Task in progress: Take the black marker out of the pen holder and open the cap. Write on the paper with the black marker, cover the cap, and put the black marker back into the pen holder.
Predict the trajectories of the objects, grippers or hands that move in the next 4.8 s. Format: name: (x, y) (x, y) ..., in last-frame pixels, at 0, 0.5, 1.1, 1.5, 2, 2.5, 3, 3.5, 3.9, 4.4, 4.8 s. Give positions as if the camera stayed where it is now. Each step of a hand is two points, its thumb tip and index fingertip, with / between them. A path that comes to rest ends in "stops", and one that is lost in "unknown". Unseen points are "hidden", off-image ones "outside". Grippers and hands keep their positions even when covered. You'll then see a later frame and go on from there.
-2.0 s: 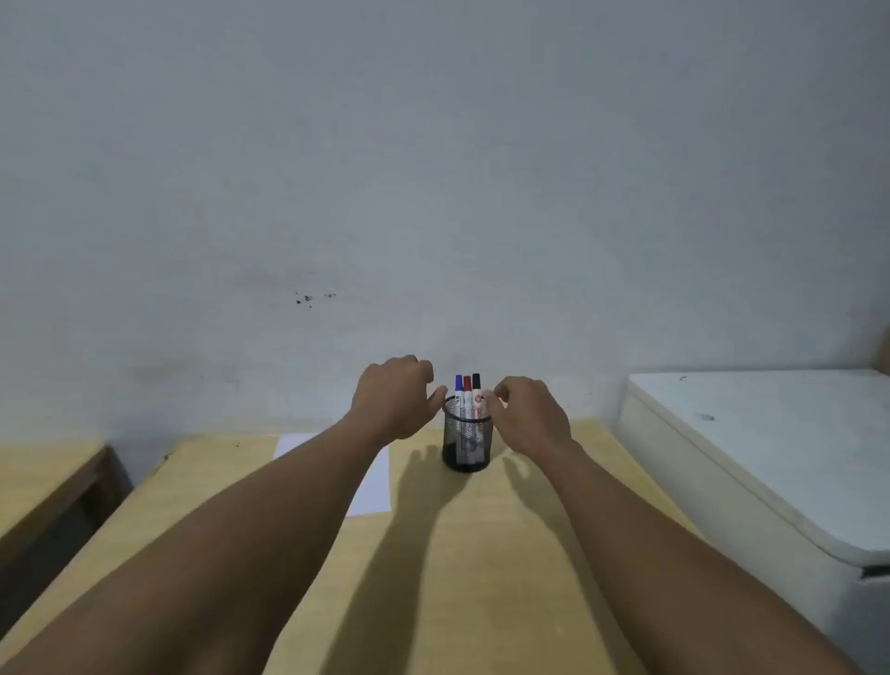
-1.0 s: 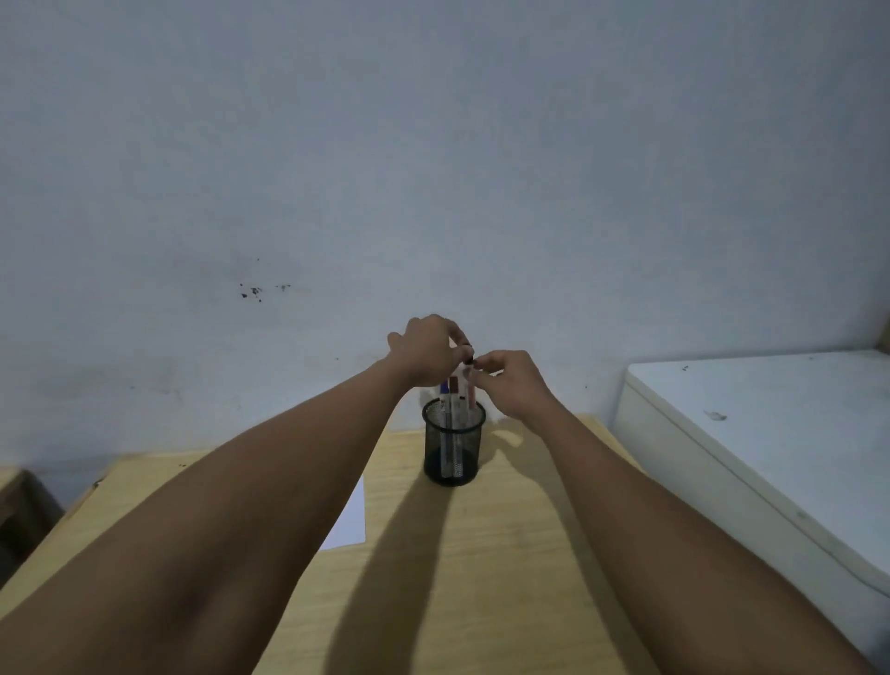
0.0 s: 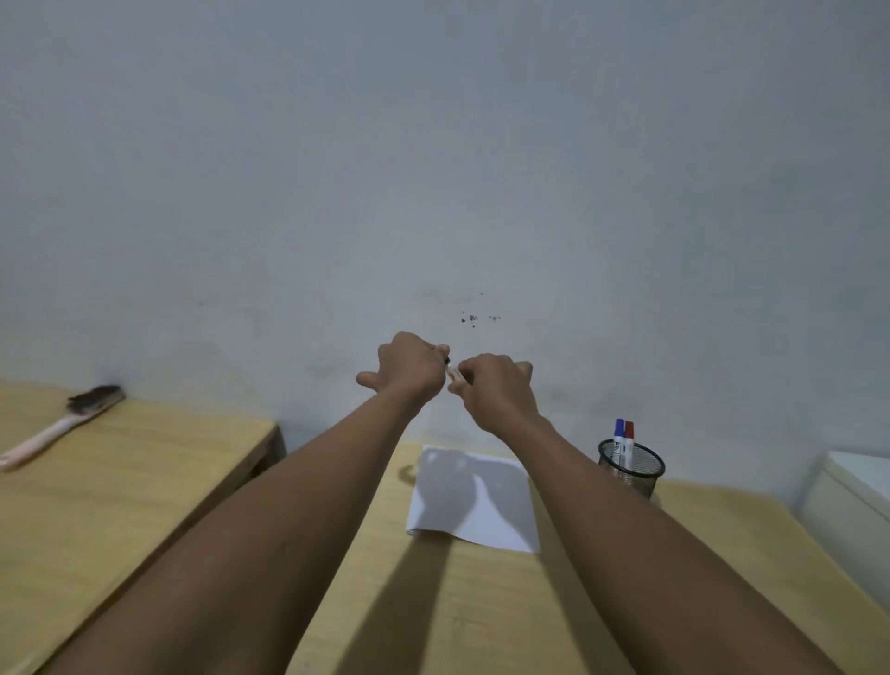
black marker: (453, 374) (472, 422) (467, 446) (465, 424) (474, 435) (470, 436) (471, 437) (491, 421) (553, 381) (666, 344) (676, 341)
black marker cap: (448, 362) (461, 411) (450, 507) (458, 512) (452, 502) hidden hidden hidden (468, 422) (596, 360) (617, 352)
left hand: (436, 345)/(441, 363) (464, 400)/(456, 407) (453, 492)/(428, 510) (455, 498)/(438, 514) (446, 489)/(439, 495) (445, 487)/(438, 504) (446, 486)/(438, 504) (447, 483)/(442, 497) (471, 425)/(465, 426) (585, 365)/(587, 356) (616, 361)/(614, 349)
right hand: (459, 379)/(467, 398) (476, 415)/(478, 432) (482, 433)/(466, 419) (445, 435)/(447, 441) (448, 450)/(449, 456) (447, 450)/(447, 459) (447, 455)/(448, 462) (463, 429)/(461, 433) (522, 386)/(520, 382) (624, 348)/(614, 353) (641, 333)/(623, 354)

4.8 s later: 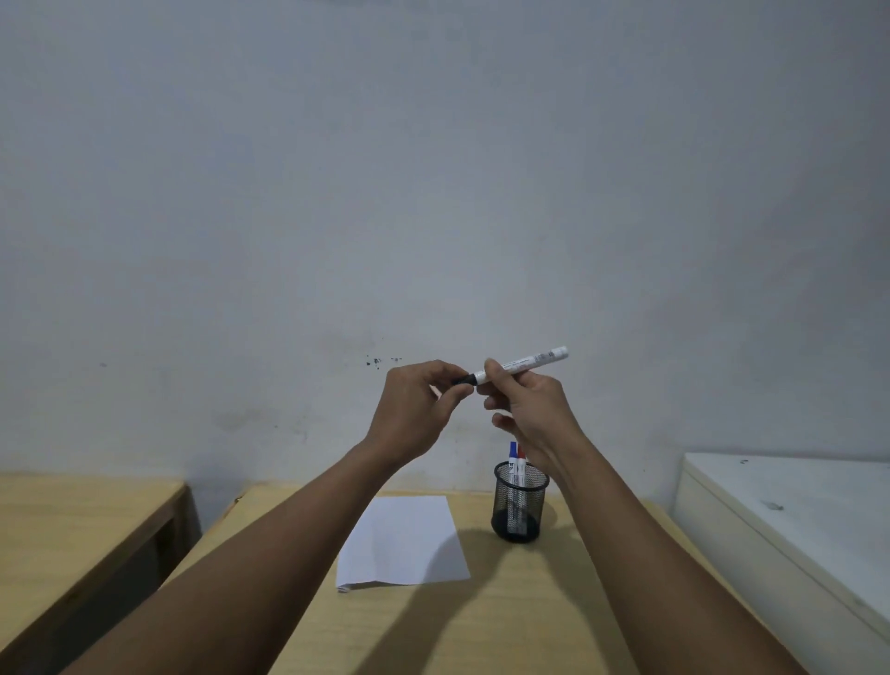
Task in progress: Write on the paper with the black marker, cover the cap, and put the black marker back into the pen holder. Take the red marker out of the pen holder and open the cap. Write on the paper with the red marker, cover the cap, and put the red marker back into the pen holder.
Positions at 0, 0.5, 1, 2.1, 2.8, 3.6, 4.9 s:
black marker: (515, 366) (546, 390) (540, 439) (521, 483) stops
red marker: (523, 490) (523, 490) (523, 490) (521, 488) (487, 367) (436, 366) (379, 473)
black marker cap: (467, 379) (515, 374) (544, 407) (517, 447) stops
red marker cap: (520, 451) (520, 451) (520, 451) hidden (457, 345) (390, 380) (348, 533)
left hand: (469, 386)/(468, 377) (516, 371)/(513, 370) (528, 420)/(513, 409) (525, 444)/(525, 438) (445, 338)/(454, 334) (385, 378)/(389, 385) (348, 532)/(348, 540)
right hand: (486, 362)/(479, 381) (548, 392)/(556, 382) (536, 437)/(538, 419) (533, 445)/(525, 444) (488, 383)/(489, 382) (405, 364)/(402, 375) (355, 491)/(358, 493)

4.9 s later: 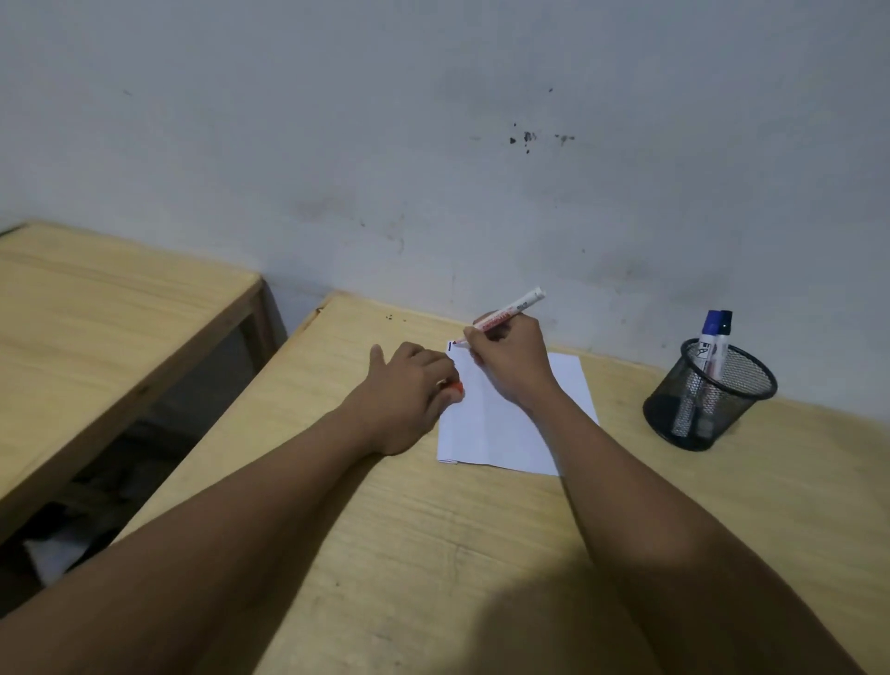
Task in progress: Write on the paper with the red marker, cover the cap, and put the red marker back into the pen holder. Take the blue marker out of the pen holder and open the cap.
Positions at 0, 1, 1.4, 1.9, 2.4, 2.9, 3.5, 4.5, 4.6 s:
red marker: (501, 315) (500, 316) (545, 287) (827, 228) outside outside (770, 321) (707, 372) (707, 372)
blue marker: (698, 370) (698, 370) (698, 370) (698, 370) (698, 370) (698, 370) (698, 370) (707, 338) (721, 316)
red marker cap: (456, 387) (457, 385) (456, 384) (627, 256) outside outside (803, 262) (715, 323) (715, 323)
blue marker cap: (712, 322) (712, 322) (712, 322) (712, 322) (712, 322) (712, 322) (712, 322) (705, 276) (705, 248)
left hand: (456, 385)/(453, 391) (456, 383)/(454, 387) (457, 380)/(454, 385) (636, 257)/(631, 251) outside outside (739, 309)/(699, 294) (712, 290)/(716, 267) (714, 263)/(717, 243)
right hand: (466, 330)/(470, 335) (465, 336)/(469, 343) (505, 297)/(504, 299) (705, 236)/(710, 224) outside outside (776, 309)/(816, 243) (759, 304)/(756, 273) (763, 272)/(759, 256)

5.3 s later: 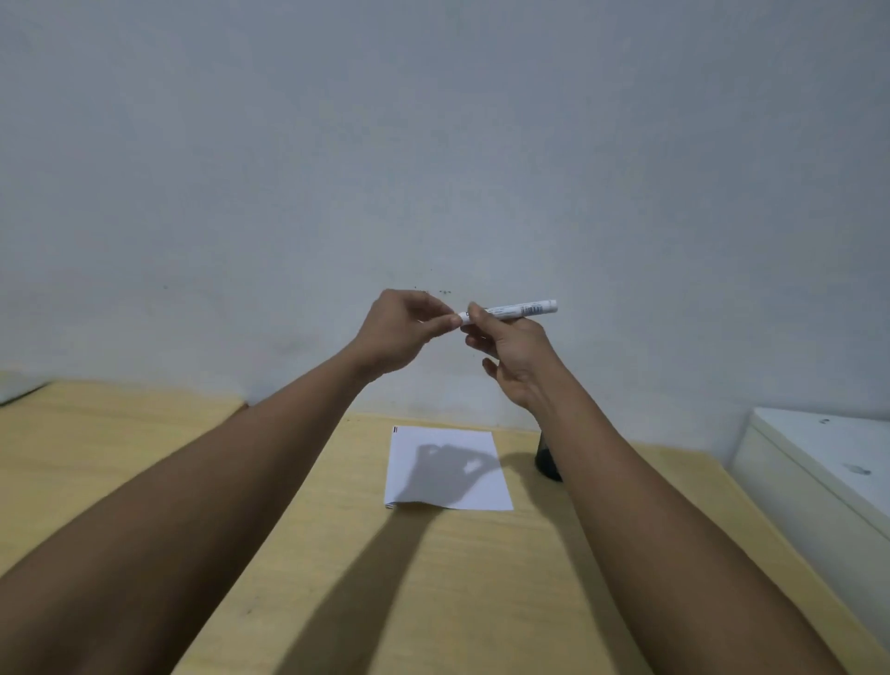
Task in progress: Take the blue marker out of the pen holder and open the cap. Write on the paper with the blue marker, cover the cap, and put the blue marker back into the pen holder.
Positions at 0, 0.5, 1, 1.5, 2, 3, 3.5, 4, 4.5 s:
blue marker: (505, 312) (472, 344) (436, 394) (432, 405) (433, 405) (455, 380) (536, 321) (608, 306) (590, 347)
blue marker cap: (476, 349) (429, 352) (411, 407) (396, 452) (395, 452) (397, 448) (464, 340) (539, 318) (572, 306)
left hand: (459, 318)/(451, 322) (426, 351)/(421, 363) (391, 435)/(392, 439) (394, 452)/(396, 455) (394, 451)/(394, 457) (394, 445)/(395, 451) (468, 343)/(468, 342) (546, 325)/(542, 316) (579, 312)/(579, 299)
right hand: (465, 308)/(466, 318) (441, 340)/(439, 351) (414, 399)/(415, 408) (407, 421)/(413, 424) (408, 421)/(414, 425) (428, 391)/(429, 392) (503, 328)/(496, 334) (564, 303)/(554, 318) (580, 332)/(585, 332)

